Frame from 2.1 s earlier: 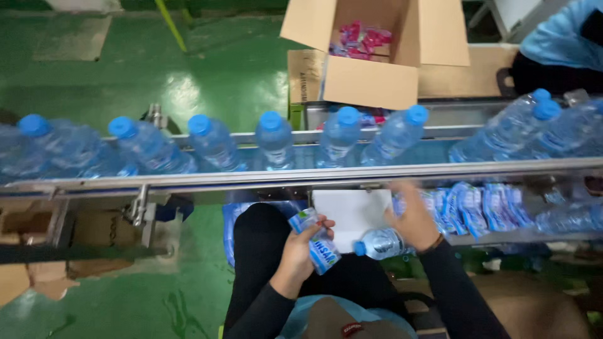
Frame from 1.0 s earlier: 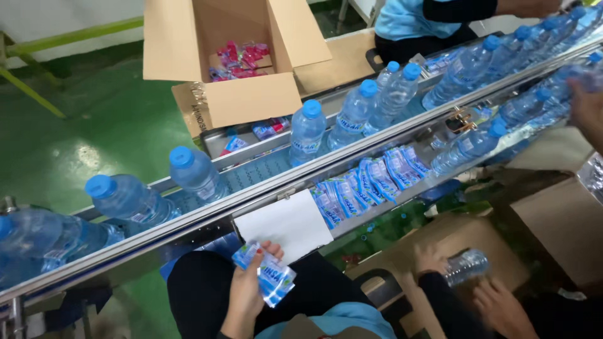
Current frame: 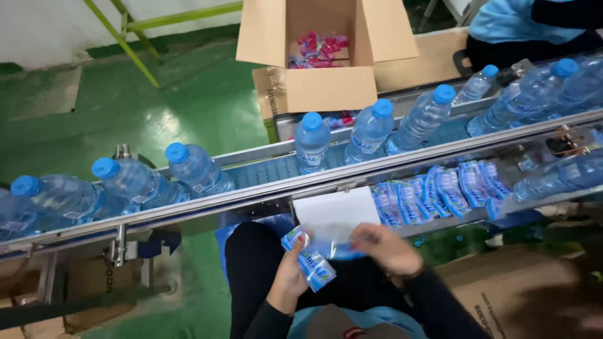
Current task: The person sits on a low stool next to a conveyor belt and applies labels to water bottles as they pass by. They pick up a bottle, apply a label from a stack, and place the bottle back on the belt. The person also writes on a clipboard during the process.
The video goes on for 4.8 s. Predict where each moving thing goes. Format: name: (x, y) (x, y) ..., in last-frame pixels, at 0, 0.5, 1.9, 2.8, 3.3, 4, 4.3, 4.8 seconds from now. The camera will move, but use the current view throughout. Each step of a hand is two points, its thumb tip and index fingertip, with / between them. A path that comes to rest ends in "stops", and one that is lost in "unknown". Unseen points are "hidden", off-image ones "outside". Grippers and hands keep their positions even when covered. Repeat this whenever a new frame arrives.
stack of blue labels: (310, 259) (302, 260) (295, 262) (305, 263) (310, 260) (325, 251) (309, 252) (304, 255)
blue sleeve label: (334, 242) (389, 121) (194, 170) stops
blue sleeve label: hidden hidden (306, 263) (472, 130) (407, 119) (188, 178) stops
blue sleeve label: hidden hidden hidden hidden hidden (337, 255) (378, 173) (381, 107)
left hand: (303, 242)/(311, 239) (298, 243)/(306, 237) (302, 251)/(303, 244) (305, 252)/(309, 242) (307, 245)/(311, 243) (332, 234)/(330, 236) (310, 235)/(311, 233) (300, 242)/(305, 235)
right hand: (352, 253)/(352, 250) (384, 135)/(411, 117) (312, 260)/(313, 256) (489, 146)/(484, 151) (395, 134)/(442, 105) (344, 251)/(346, 250) (413, 184)/(407, 185) (391, 121)/(398, 124)

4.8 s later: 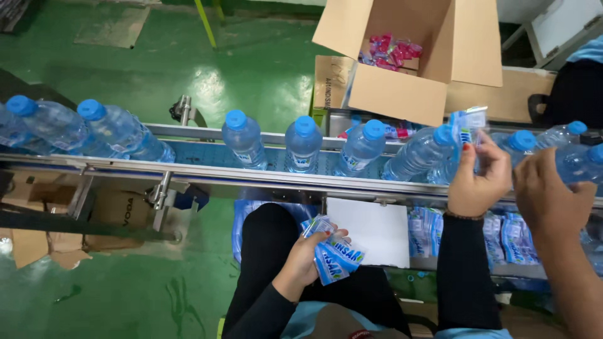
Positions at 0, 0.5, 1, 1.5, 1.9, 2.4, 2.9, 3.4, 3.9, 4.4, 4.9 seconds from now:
stack of blue labels: (331, 251) (329, 221) (352, 126) (287, 218) (331, 254) (355, 269) (345, 256) (320, 248) (304, 244) (314, 237) (316, 231)
blue-capped water bottle: (416, 155) (416, 155) (344, 148) (392, 252) (380, 266) (440, 332) outside hidden hidden hidden hidden
blue sleeve label: (466, 132) (413, 141) (520, 239) outside (252, 157) stops
blue sleeve label: hidden hidden hidden hidden hidden hidden (371, 271) (430, 174) (338, 153) (293, 160) (293, 160)
blue sleeve label: hidden hidden hidden hidden hidden hidden hidden hidden hidden (333, 241) (347, 240)
left hand: (330, 238)/(336, 232) (353, 232)/(342, 221) (361, 138)/(348, 130) (321, 229)/(316, 212) (354, 264)/(350, 246) (359, 256)/(370, 253) (363, 249)/(355, 241) (324, 232)/(328, 229) (306, 230)/(310, 225) (328, 231)/(325, 226) (339, 232)/(332, 231)
right hand: (472, 149)/(478, 153) (466, 161)/(472, 167) (480, 248)/(484, 252) (527, 164)/(531, 167) (443, 192)/(520, 183) outside/(443, 312) (367, 269)/(369, 265) (454, 183)/(453, 186) (346, 161)/(387, 133) (349, 235)/(346, 237) (352, 246)/(353, 232)

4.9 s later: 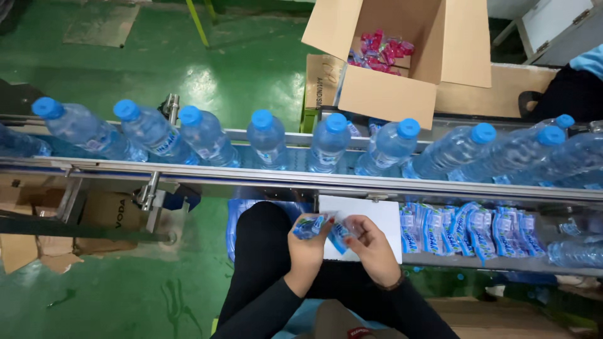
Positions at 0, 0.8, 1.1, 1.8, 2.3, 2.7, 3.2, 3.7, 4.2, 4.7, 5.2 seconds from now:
stack of blue labels: (309, 227) (321, 230) (319, 221) (316, 231) (306, 225) (297, 226) (282, 227) (240, 219) (244, 224) (237, 229) (253, 226)
blue sleeve label: (341, 235) (381, 148) outside stops
blue sleeve label: hidden hidden (330, 227) (386, 142) (256, 133) (237, 153) (196, 162) (14, 163) stops
blue sleeve label: hidden hidden hidden hidden hidden hidden hidden (231, 226) (196, 120) (166, 138) (61, 147)
left hand: (332, 228)/(325, 226) (320, 212)/(328, 211) (333, 214)/(328, 210) (317, 216)/(321, 209) (308, 209)/(310, 208) (297, 210)/(299, 209) (279, 213)/(280, 210) (258, 202)/(256, 210) (241, 214)/(244, 199) (236, 216)/(237, 209) (260, 210)/(259, 209)
right hand: (346, 242)/(347, 228) (375, 165)/(434, 141) (344, 232)/(346, 228) (445, 142)/(445, 156) (341, 139)/(362, 115) (294, 154)/(322, 115) (257, 153)/(290, 112) (280, 205)/(270, 201) (268, 117)/(275, 125) (195, 149)/(217, 94) (268, 231)/(273, 217)

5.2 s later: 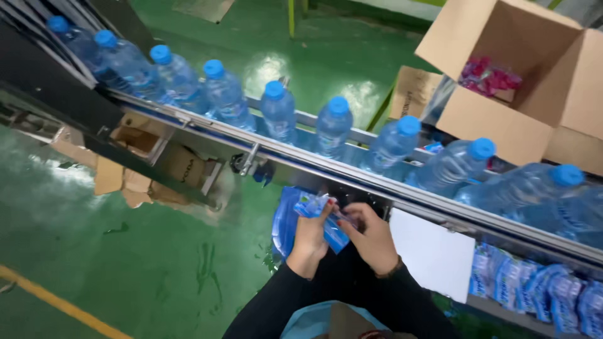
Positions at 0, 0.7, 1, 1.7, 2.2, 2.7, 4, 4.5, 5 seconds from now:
stack of blue labels: (321, 218) (343, 224) (335, 221) (342, 221) (318, 211) (372, 238) (397, 256) (392, 253) (374, 248)
blue sleeve label: (337, 226) (422, 127) (280, 117) (280, 117) (280, 117) (280, 117) hidden hidden hidden
blue sleeve label: hidden hidden hidden (424, 127) (394, 145) stops
blue sleeve label: hidden hidden hidden hidden (339, 231) (527, 212) outside hidden hidden
blue sleeve label: hidden hidden hidden hidden hidden hidden (470, 271) outside (529, 191)
left hand: (332, 205)/(330, 204) (347, 213)/(351, 204) (339, 207)/(340, 202) (347, 211)/(350, 202) (339, 206)/(335, 205) (380, 231)/(384, 221) (414, 251)/(412, 245) (408, 245)/(405, 243) (382, 241)/(386, 230)
right hand: (339, 228)/(346, 216) (421, 144)/(435, 147) (359, 167)/(416, 135) (427, 142)/(423, 152) (337, 237)/(352, 214) (540, 225)/(537, 219) (423, 269)/(422, 268) outside/(601, 204) (463, 181)/(532, 170)

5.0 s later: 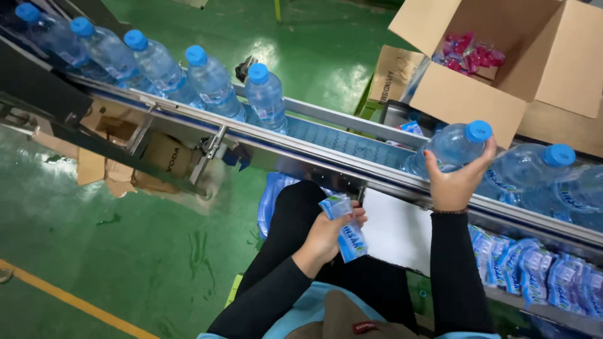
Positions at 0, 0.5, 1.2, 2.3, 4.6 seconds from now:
stack of blue labels: (345, 227) (334, 211) (152, 49) (361, 260) (302, 219)
blue-capped water bottle: (266, 98) (266, 98) (175, 84) (388, 248) hidden
blue sleeve label: (450, 153) (393, 125) (393, 125) (393, 125) hidden
blue sleeve label: hidden (350, 226) outside hidden hidden
left hand: (352, 220)/(357, 210) (350, 210)/(344, 201) (162, 48)/(148, 55) (375, 295)/(381, 261) (332, 218)/(331, 205)
right hand: (429, 157)/(493, 143) (363, 224)/(363, 220) outside (388, 252)/(419, 226) (509, 302)/(548, 290)

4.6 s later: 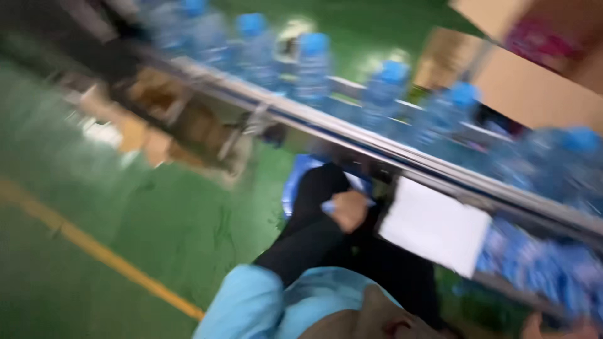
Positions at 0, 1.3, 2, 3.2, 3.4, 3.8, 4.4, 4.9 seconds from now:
stack of blue labels: (332, 206) (388, 261) (341, 208) (297, 162) (318, 172) (304, 175) (297, 173) (286, 176)
blue sleeve label: hidden hidden hidden (296, 164) (312, 137) (307, 68) (195, 46) (195, 46)
blue sleeve label: hidden hidden hidden hidden hidden hidden (311, 176) (308, 66)
left hand: (362, 209)/(363, 196) (389, 231)/(402, 248) (356, 203)/(355, 201) (314, 156)/(313, 156) (319, 156)/(325, 154) (306, 162)/(312, 155) (296, 157)/(302, 157) (289, 167)/(292, 157)
right hand: (543, 320)/(592, 314) (465, 285)/(465, 271) (365, 220)/(364, 215) (319, 175)/(325, 170) (356, 156)/(355, 156) (327, 90)/(356, 63) (314, 161)/(317, 163) (296, 79)/(326, 45)

